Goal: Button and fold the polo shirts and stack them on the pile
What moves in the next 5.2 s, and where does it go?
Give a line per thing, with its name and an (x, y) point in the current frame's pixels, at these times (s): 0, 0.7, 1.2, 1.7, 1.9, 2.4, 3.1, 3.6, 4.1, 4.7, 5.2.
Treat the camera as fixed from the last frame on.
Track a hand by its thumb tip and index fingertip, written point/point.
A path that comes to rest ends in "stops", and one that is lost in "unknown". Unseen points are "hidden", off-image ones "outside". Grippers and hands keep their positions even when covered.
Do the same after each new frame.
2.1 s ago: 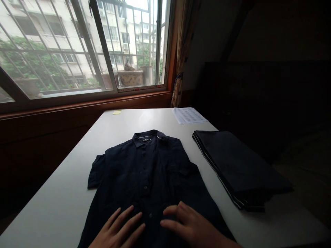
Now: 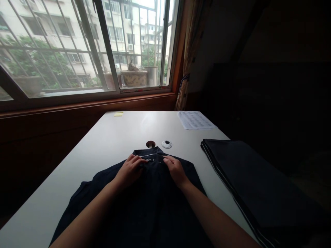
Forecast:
navy button-up polo shirt: (146, 212) (146, 202) (148, 201) (148, 199) (148, 199) (148, 202) (147, 205) stops
left hand: (140, 168)/(148, 162) (142, 162)/(145, 159) (142, 163)/(145, 159) (146, 167)/(150, 164) (145, 168)/(148, 168) (141, 168)/(144, 169) (145, 169)/(146, 170) (148, 171)/(148, 172) (148, 171)/(148, 172) (148, 170)/(146, 173) (148, 170)/(146, 174)
right hand: (164, 158)/(160, 159) (164, 158)/(164, 157) (157, 166)/(156, 166) (154, 168)/(152, 168) (155, 167)/(153, 168) (156, 166)/(155, 167) (155, 165)/(154, 166) (153, 164)/(153, 166) (153, 166)/(151, 168) (153, 164)/(152, 172) (151, 168)/(149, 166)

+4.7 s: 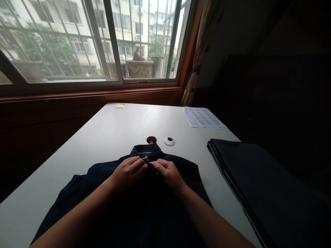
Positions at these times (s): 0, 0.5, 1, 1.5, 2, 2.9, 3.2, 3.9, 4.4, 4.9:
left hand: (146, 169)/(144, 172) (146, 169)/(143, 173) (146, 168)/(144, 171) (145, 167)/(145, 166) (148, 168)/(146, 164) (146, 166)/(146, 162) stops
right hand: (152, 163)/(151, 171) (150, 167)/(148, 164) (148, 167)/(147, 164) (149, 167)/(148, 164) (149, 167)/(148, 164) (149, 169)/(149, 167) stops

